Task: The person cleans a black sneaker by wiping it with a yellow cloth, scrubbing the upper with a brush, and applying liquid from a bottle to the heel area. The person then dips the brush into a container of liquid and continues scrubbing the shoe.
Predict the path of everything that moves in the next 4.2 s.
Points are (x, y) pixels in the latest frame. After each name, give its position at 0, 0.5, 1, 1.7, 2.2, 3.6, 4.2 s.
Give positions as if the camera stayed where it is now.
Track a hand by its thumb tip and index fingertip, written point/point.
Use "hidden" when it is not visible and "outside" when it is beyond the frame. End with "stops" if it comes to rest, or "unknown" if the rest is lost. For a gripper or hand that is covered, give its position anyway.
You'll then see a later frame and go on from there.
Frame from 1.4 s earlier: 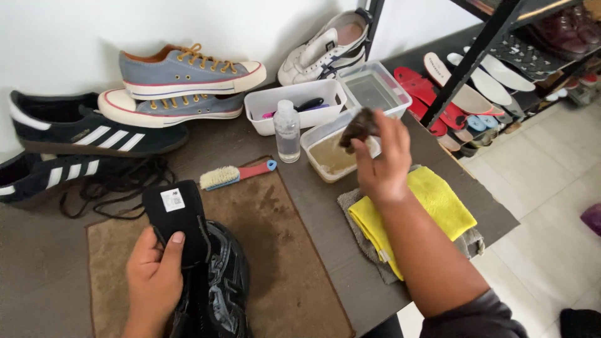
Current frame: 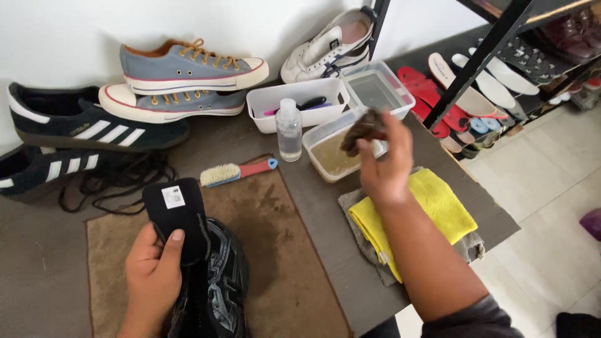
dark wooden shoe brush: (364, 131) (376, 129) (364, 131) (373, 128) (366, 133) (381, 127) (369, 126)
right hand: (367, 143)/(390, 117) (376, 142)/(409, 121) (366, 140)/(389, 118) (368, 138)/(388, 116) (375, 140)/(403, 118) (381, 137)/(410, 115) (372, 130)/(393, 104)

